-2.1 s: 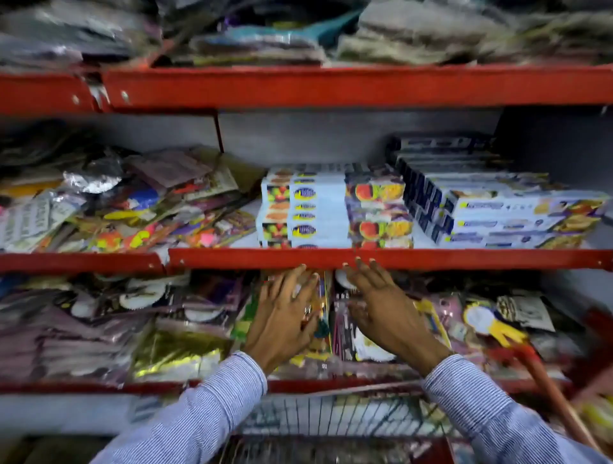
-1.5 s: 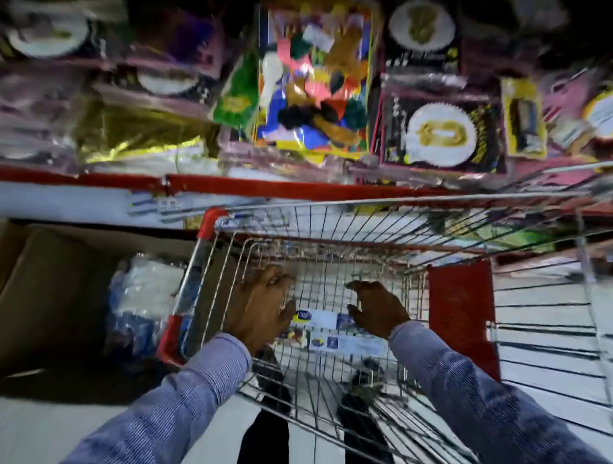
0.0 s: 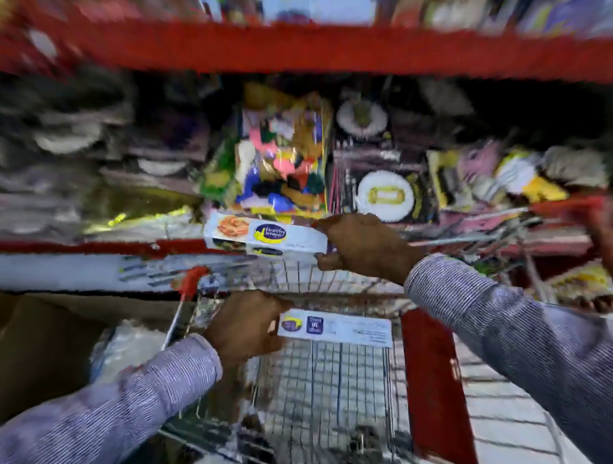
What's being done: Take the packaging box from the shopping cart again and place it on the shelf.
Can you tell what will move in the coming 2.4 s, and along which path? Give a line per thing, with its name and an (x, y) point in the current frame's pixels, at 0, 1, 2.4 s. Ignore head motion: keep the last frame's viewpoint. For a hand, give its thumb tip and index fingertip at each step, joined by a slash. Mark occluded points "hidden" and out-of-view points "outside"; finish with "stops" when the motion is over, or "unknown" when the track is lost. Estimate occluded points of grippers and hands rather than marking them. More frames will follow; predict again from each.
light blue cling film box: (303, 240) outside outside
light blue cling film box: (319, 327) outside outside
left hand: (285, 342)/(292, 311) outside outside
right hand: (315, 257)/(314, 230) outside outside

